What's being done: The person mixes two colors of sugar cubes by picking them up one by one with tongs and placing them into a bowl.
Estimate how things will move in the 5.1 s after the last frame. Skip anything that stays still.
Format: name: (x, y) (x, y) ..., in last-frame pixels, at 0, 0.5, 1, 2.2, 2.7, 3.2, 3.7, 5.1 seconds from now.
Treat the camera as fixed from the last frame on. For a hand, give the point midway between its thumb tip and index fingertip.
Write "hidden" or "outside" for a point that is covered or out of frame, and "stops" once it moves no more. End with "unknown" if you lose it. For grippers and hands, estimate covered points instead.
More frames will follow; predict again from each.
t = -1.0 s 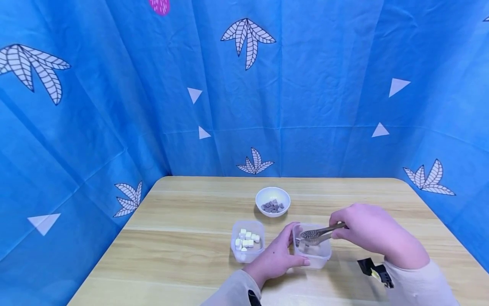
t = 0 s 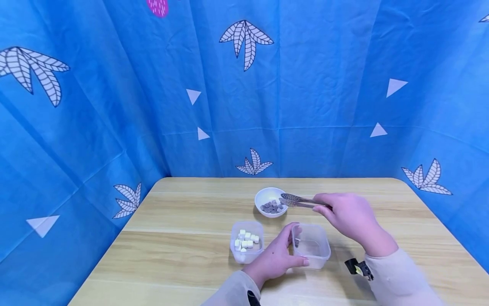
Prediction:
metal tongs: (303, 201) (300, 196) (301, 197) (317, 233) (315, 235) (322, 226) (307, 198) (306, 195)
brown sugar cube: (296, 243) (296, 243) (296, 243) (296, 243) (298, 242) (299, 230) (284, 195) hidden
right hand: (311, 207) (307, 200) (306, 202) (322, 234) (321, 234) (332, 226) (319, 203) (313, 200)

